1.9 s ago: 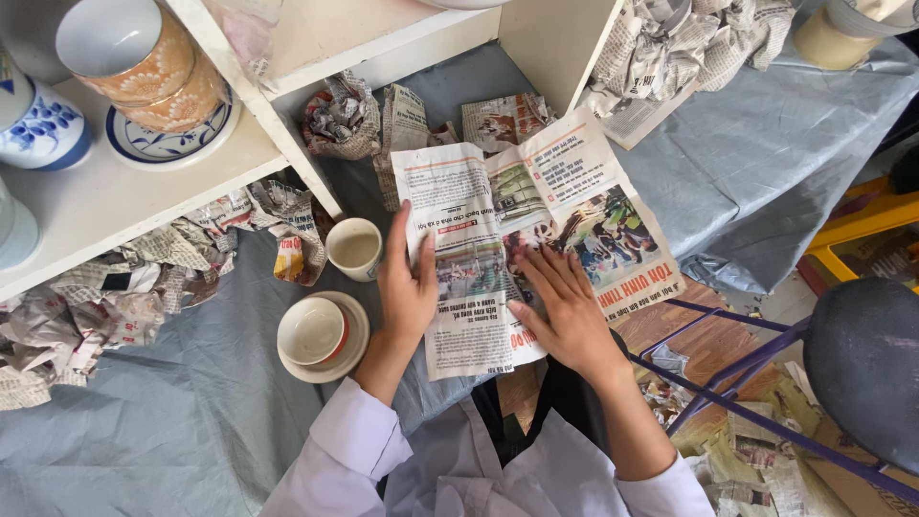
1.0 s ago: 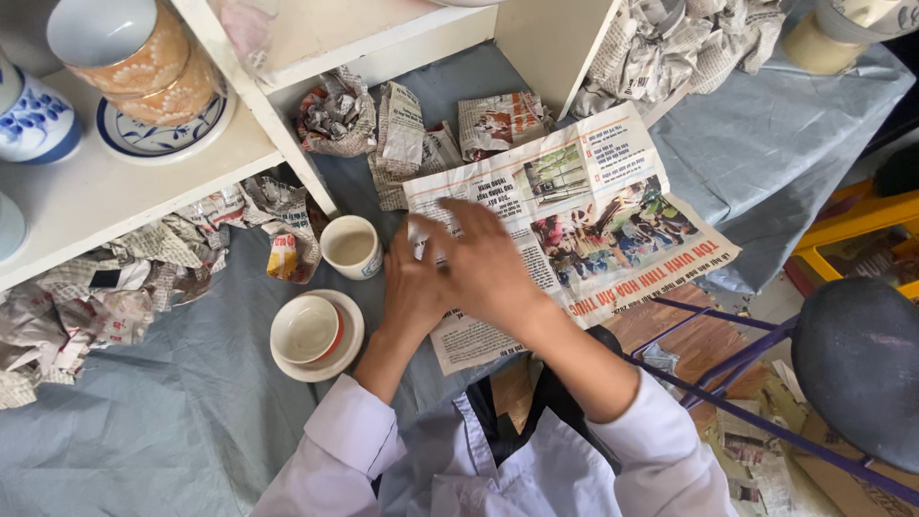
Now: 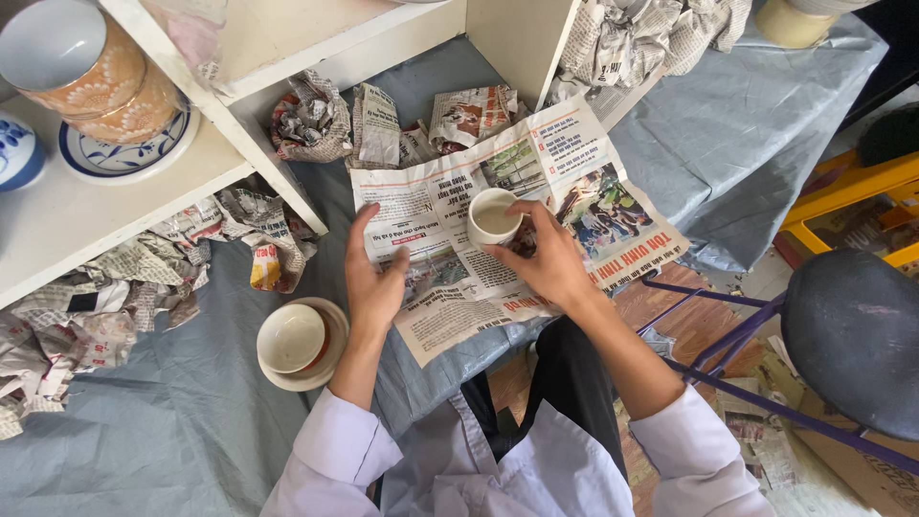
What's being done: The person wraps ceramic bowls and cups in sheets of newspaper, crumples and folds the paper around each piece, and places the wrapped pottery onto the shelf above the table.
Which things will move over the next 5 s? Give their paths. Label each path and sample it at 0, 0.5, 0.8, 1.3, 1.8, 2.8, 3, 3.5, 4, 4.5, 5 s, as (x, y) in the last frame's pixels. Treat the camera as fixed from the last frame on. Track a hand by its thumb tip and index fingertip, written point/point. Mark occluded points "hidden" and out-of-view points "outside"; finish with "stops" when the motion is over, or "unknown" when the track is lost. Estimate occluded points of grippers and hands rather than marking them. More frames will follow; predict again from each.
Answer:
large newspaper sheet with red headline: (524, 223) (527, 223) (517, 221) (504, 219) (494, 209) (503, 199) (501, 196) (507, 200) (499, 211) (517, 245) (514, 244)
white ceramic cup: (494, 220) (477, 235) (478, 238) (474, 232) hidden hidden hidden (476, 236) (464, 249) hidden hidden
left hand: (407, 251)/(376, 203) (446, 264)/(385, 202) (471, 287)/(443, 232) (450, 276)/(412, 228) (471, 284)/(473, 238) (482, 280)/(469, 265) (481, 281)/(471, 268) (433, 244)/(434, 298) (439, 258)/(444, 243) (429, 265)/(442, 234) (429, 257)/(437, 232)
right hand: (489, 253)/(512, 211) (474, 273)/(488, 217) (482, 281)/(484, 221) (486, 300)/(495, 239) (503, 223)/(503, 222) (478, 256)/(468, 242) (491, 290)/(468, 246) (471, 293)/(473, 267) (455, 303)/(456, 284) (441, 311)/(443, 288) (433, 304)/(438, 277)

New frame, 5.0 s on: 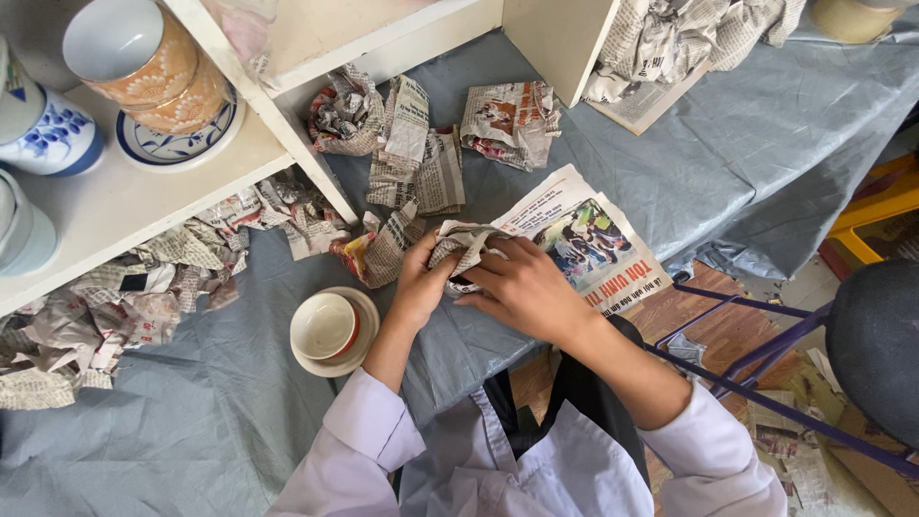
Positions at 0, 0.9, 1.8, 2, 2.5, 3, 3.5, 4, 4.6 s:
large newspaper sheet with red headline: (546, 244) (535, 239) (507, 203) (479, 181) (459, 191) (459, 231) (468, 260) (444, 255) (482, 253)
left hand: (458, 253)/(467, 229) (454, 257)/(464, 227) (436, 245)/(439, 233) (429, 244)/(431, 229) (445, 256)/(447, 238) (454, 256)/(432, 218) (458, 256)/(462, 240) (434, 243)/(441, 219) (428, 257)/(471, 219)
right hand: (461, 302)/(467, 274) (497, 326)/(495, 290) (460, 263)/(467, 249) (462, 247)/(466, 233) (436, 262)/(452, 230) (468, 255)/(462, 241) (471, 270)/(476, 242) (451, 303)/(458, 244) (481, 284)/(480, 240)

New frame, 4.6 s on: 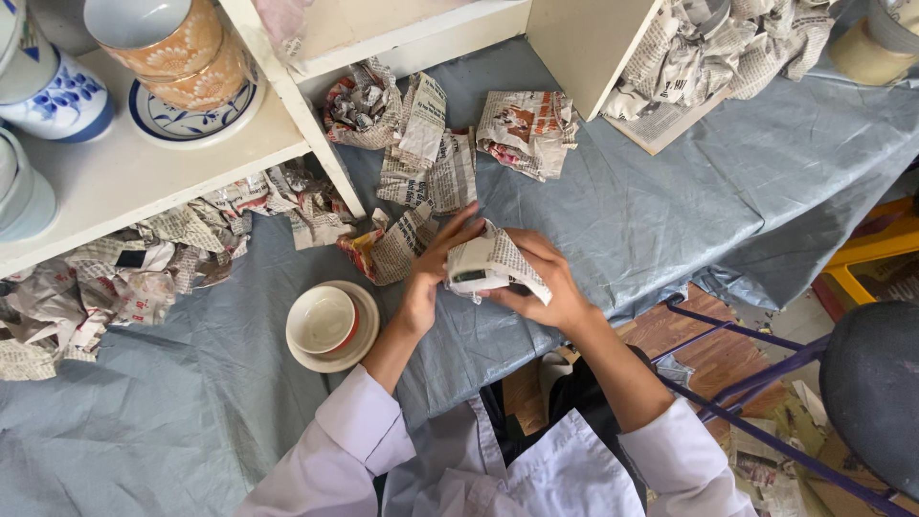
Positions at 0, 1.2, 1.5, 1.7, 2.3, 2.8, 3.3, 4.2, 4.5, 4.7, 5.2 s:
large newspaper sheet with red headline: (488, 263) (464, 265) (467, 264) (466, 263) (469, 262) (465, 267) (465, 267) (475, 265) (465, 263) (459, 256) (488, 113)
left hand: (435, 262)/(480, 228) (454, 254)/(452, 230) (454, 272)/(465, 228) (462, 269)/(465, 224) (459, 265)/(464, 232) (458, 263)/(462, 234) (455, 260)/(447, 237) (503, 302)/(469, 227) (492, 287)/(471, 237) (489, 275)/(468, 233) (464, 250)/(465, 204)
right hand: (484, 294)/(487, 249) (477, 272)/(473, 258) (479, 268)/(493, 223) (472, 263)/(472, 222) (471, 274)/(471, 222) (485, 246)/(481, 214) (478, 253)/(470, 227) (485, 272)/(475, 240) (466, 304)/(467, 273) (476, 306)/(466, 234) (437, 187)/(506, 123)

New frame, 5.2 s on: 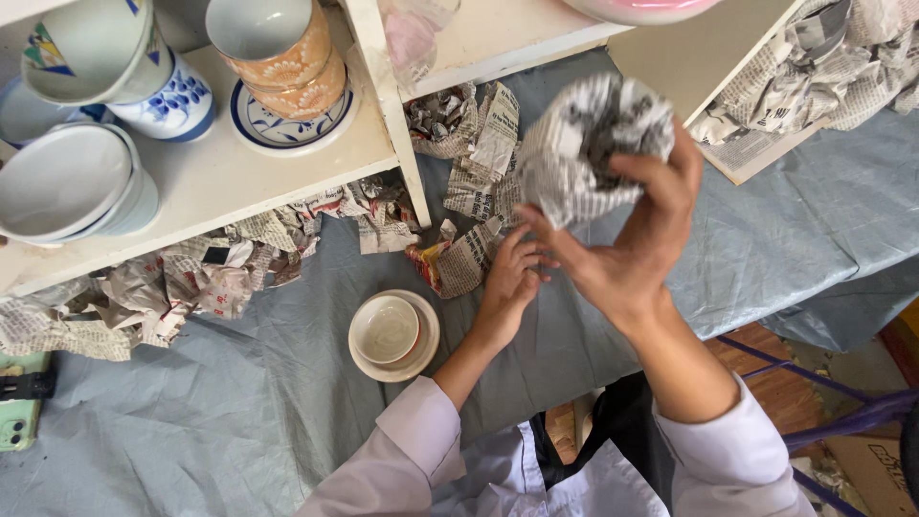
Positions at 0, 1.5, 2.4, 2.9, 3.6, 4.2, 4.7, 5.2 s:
creased newspaper sheet with dense text: (494, 132) (502, 145) (532, 254) (562, 242) (574, 260) (525, 247) (560, 284) (579, 286)
left hand: (531, 273)/(531, 223) (510, 248)/(487, 221) (542, 274)/(539, 264) (529, 262)/(507, 238) (549, 284)/(543, 266) (464, 242)/(475, 229) (471, 238)/(484, 231) (509, 248)/(481, 211)
right hand: (523, 213)/(616, 158) (511, 195)/(516, 156) (579, 282)/(582, 274) (594, 283)/(610, 257) (573, 300)/(588, 258) (569, 334)/(585, 260) (659, 279)/(674, 267) (660, 273)/(685, 214)

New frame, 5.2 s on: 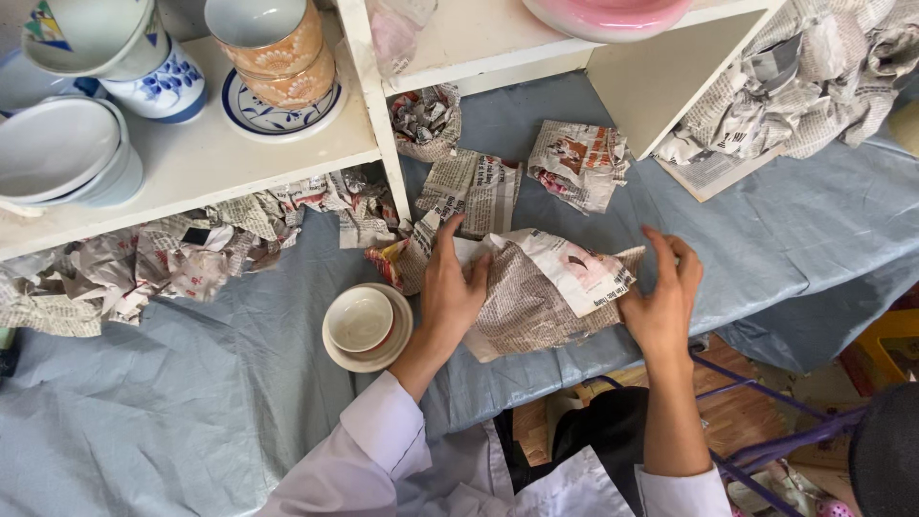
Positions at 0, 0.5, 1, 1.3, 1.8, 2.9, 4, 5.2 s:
creased newspaper sheet with dense text: (546, 292) (559, 283) (585, 292) (586, 301) (566, 316) (515, 245) stops
creased newspaper sheet with orange picture: (579, 164) (579, 164) (606, 158) (690, 133) (679, 151) (703, 266) (638, 305) (586, 310)
left hand: (484, 255)/(459, 217) (474, 257)/(475, 247) (497, 298)/(532, 281) (517, 319)/(544, 315) (545, 310)/(541, 273) (512, 275)/(458, 216) (546, 327)/(570, 272) (540, 289)/(549, 259)
right hand: (625, 285)/(647, 230) (608, 236)/(635, 202) (640, 135)/(649, 126) (756, 88)/(774, 96) (813, 78)/(811, 74) (629, 269)/(640, 255) (555, 338)/(554, 291) (473, 377)/(473, 285)

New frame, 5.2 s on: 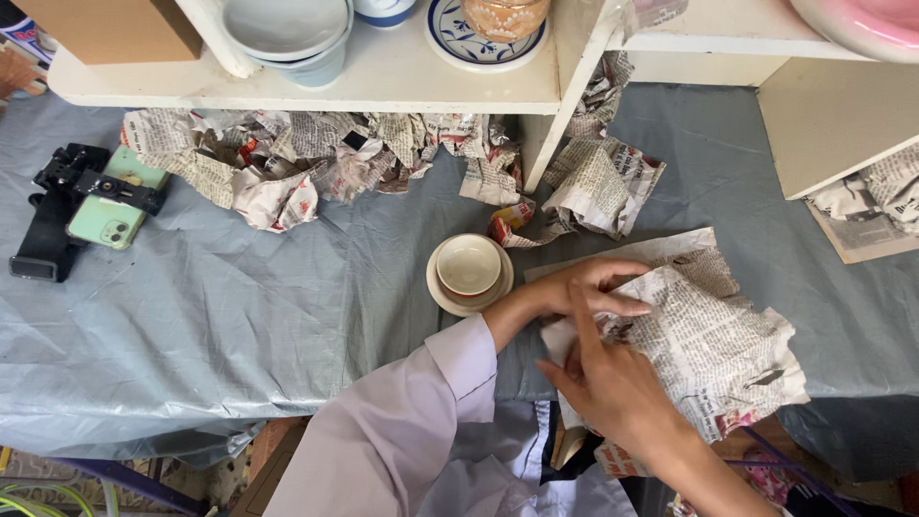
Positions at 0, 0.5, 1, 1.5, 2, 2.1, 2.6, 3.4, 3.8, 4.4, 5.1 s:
small red and white bowl: (468, 267) (468, 267) (468, 267) (468, 267) (455, 250) (467, 253) (448, 311) (433, 317) (433, 315) (435, 320) (444, 310)
white saucer: (470, 279) (470, 279) (470, 279) (470, 279) (470, 279) (470, 279) (470, 279) (389, 232) (373, 208) stops
creased newspaper sheet with orange picture: (689, 345) (644, 332) (598, 324) (596, 314) (571, 303) (552, 308) (466, 319) (448, 319) (444, 318) (438, 319) (448, 319)
left hand: (640, 307)/(653, 280) (607, 336)/(622, 298) (530, 341)/(549, 300) (531, 350)/(549, 316) (502, 346)/(511, 315) (485, 346)/(496, 308) (405, 358)/(412, 311) (398, 274)/(396, 253) (371, 274)/(317, 233) (362, 360)/(329, 313) (415, 374)/(424, 340)
right hand: (552, 369)/(581, 282) (622, 315)/(631, 266) (553, 330)/(562, 273) (549, 298)/(569, 251) (471, 284)/(471, 265) (486, 290)/(483, 271) (476, 344)/(468, 324) (463, 346)/(448, 311) (465, 342)/(458, 319) (468, 346)/(455, 308) (479, 342)/(459, 316)

